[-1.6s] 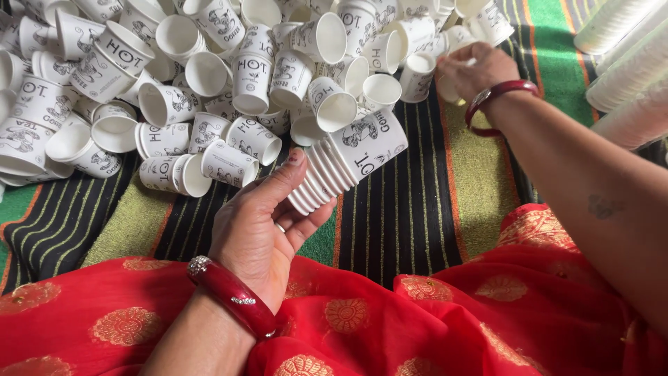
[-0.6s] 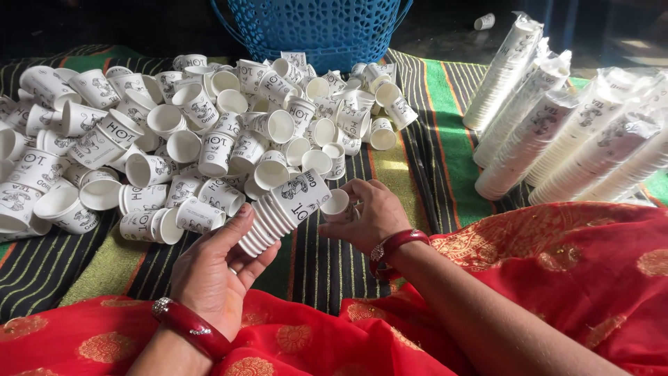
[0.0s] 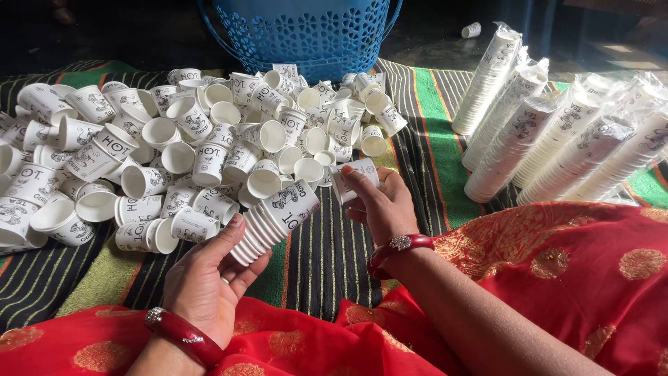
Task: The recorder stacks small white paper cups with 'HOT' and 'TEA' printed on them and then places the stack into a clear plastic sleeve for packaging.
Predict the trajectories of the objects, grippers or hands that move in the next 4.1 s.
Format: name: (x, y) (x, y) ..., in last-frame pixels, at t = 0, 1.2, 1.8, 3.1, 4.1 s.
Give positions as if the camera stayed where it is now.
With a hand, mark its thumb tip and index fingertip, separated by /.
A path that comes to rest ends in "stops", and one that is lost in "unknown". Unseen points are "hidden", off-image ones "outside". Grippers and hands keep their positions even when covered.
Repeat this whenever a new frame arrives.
stack of nested white paper cups: (271, 222) (276, 223) (282, 216) (295, 215) (277, 216)
white printed paper cup: (355, 180) (304, 200) (304, 197) (314, 200) (299, 197)
white printed paper cup: (373, 141) (373, 141) (373, 141) (373, 141) (349, 141)
left hand: (233, 223)/(238, 224) (236, 221)/(245, 221) (237, 218)/(245, 219) (249, 215)/(261, 218) (233, 221)/(242, 223)
right hand: (348, 170)/(358, 174) (295, 204)/(308, 187) (384, 149)/(405, 155) (411, 116)/(416, 117) (355, 149)/(367, 137)

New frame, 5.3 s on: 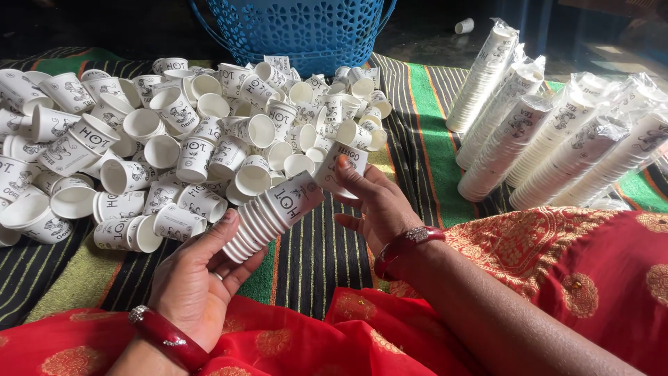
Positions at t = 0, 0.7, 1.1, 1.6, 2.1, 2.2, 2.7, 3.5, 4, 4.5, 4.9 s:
stack of nested white paper cups: (269, 217) (265, 219) (269, 220) (276, 207) (276, 205) (277, 205) (274, 211) stops
white printed paper cup: (341, 169) (327, 178) (322, 180) (302, 184) (302, 182) (303, 183) (300, 189) (301, 189) (302, 191) (302, 192) hidden
white printed paper cup: hidden (352, 164) (352, 164) (352, 164) (352, 164) (347, 163) (362, 160) (351, 161) (342, 171) (340, 171) (316, 185)
right hand: (344, 162)/(335, 163) (327, 183)/(328, 171) (321, 183)/(319, 182) (341, 150)/(328, 169) (366, 137)/(361, 151) (362, 138)/(363, 152) (354, 169)/(370, 161) (347, 161)/(346, 162) (341, 170)/(337, 174) (340, 168)/(330, 173) (314, 187)/(309, 187)

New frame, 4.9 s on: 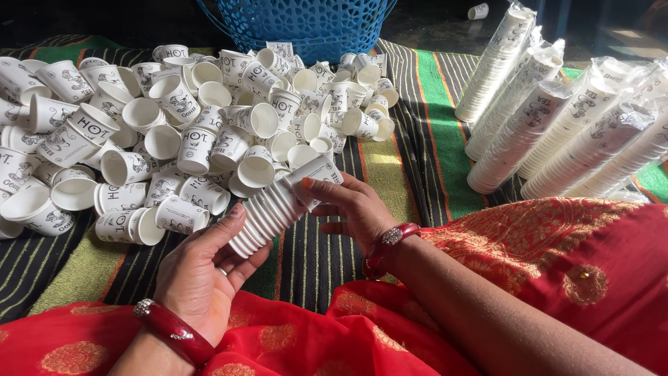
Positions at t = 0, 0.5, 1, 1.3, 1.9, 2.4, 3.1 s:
stack of nested white paper cups: (276, 210) (277, 207) (282, 204) (281, 195) (282, 192) (267, 200) (271, 210)
white printed paper cup: (315, 182) (310, 183) (307, 181) (301, 173) (302, 169) (292, 174) (299, 188)
white printed paper cup: (359, 123) (359, 123) (359, 123) (359, 123) (348, 132) (334, 184) (336, 174)
left hand: (231, 214)/(239, 217) (231, 211)/(240, 212) (232, 211)/(239, 212) (229, 202)/(240, 206) (230, 199)/(241, 202) (220, 207)/(227, 209) (233, 213)/(234, 217)
right hand: (313, 183)/(309, 183) (329, 158)/(309, 177) (360, 153)/(381, 111) (357, 151)/(374, 93) (347, 160)/(358, 122) (342, 223)/(336, 184) (345, 202)/(329, 150)

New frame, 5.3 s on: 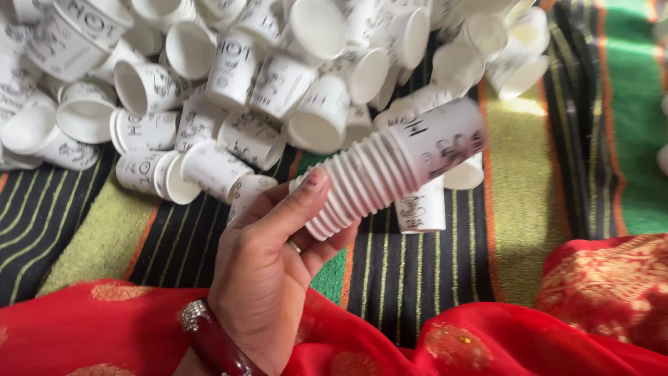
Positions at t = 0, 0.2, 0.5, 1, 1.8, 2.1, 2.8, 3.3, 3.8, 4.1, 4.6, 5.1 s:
stack of nested white paper cups: (384, 169) (386, 173) (384, 180) (378, 185) (386, 201) (384, 199) (385, 205) (386, 206) (388, 206) (386, 208) (383, 209) (395, 197)
white printed paper cup: (441, 139) (440, 144) (440, 146) (432, 152) (449, 166) (446, 166) (443, 171) (446, 173) (448, 172) (443, 176) hidden hidden
white printed paper cup: hidden hidden hidden hidden (503, 152) (543, 151) (561, 121) (541, 132) (525, 134) (508, 138) (481, 151) (466, 159)
left hand: (307, 175)/(319, 181) (304, 185)/(316, 173) (306, 194)/(319, 189) (304, 198)/(313, 195) (303, 211)/(319, 202) (302, 208)/(320, 202) (310, 215)/(319, 204) (311, 215)/(323, 204) (312, 214)/(321, 199) (312, 214)/(321, 199) (307, 214)/(316, 192) (306, 214)/(316, 191)

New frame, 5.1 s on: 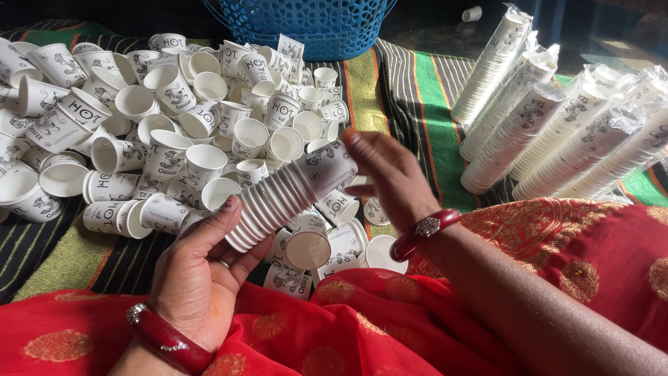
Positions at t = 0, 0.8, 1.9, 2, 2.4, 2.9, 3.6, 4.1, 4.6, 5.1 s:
white printed paper cup: (377, 211) (374, 204) (365, 141) (363, 142) (340, 158) (329, 162) stops
white printed paper cup: (338, 207) (338, 207) (338, 207) (338, 207) (338, 207) (338, 207) (338, 207) (337, 206) (364, 160) (375, 154)
right hand: (350, 141)/(343, 142) (375, 220)/(359, 181) (391, 121)/(375, 117) (389, 122)/(373, 118) (364, 135)/(346, 126) (373, 127)/(360, 122) (338, 197)/(369, 186) (332, 217)/(366, 197) (356, 162)/(374, 157) (381, 140)/(371, 146)

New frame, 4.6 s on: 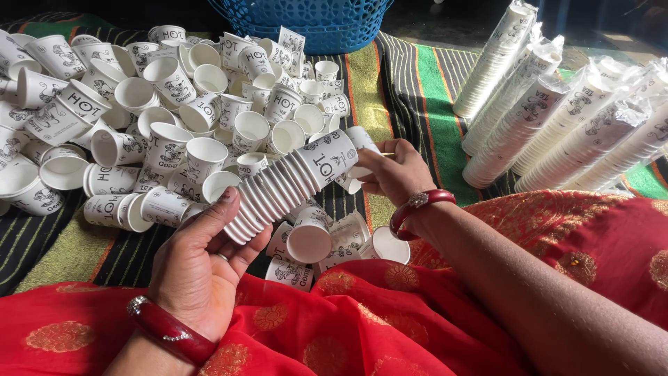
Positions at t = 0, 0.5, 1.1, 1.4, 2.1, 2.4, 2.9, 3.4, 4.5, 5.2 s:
white printed paper cup: (361, 151) (373, 145) (373, 141) (369, 142) (362, 140) (350, 146) (330, 152) stops
white printed paper cup: (350, 232) (350, 232) (350, 232) (350, 232) (350, 232) (350, 232) (350, 232) (341, 238) (323, 204) (346, 180)
right hand: (354, 155)/(373, 151) (380, 132)/(369, 139) (378, 132)/(369, 130) (375, 132)/(363, 129) (358, 132)/(355, 125) (344, 146)/(348, 133) (331, 192)/(354, 149) (334, 282)/(335, 225) (341, 201)/(340, 174) (352, 196)/(365, 149)

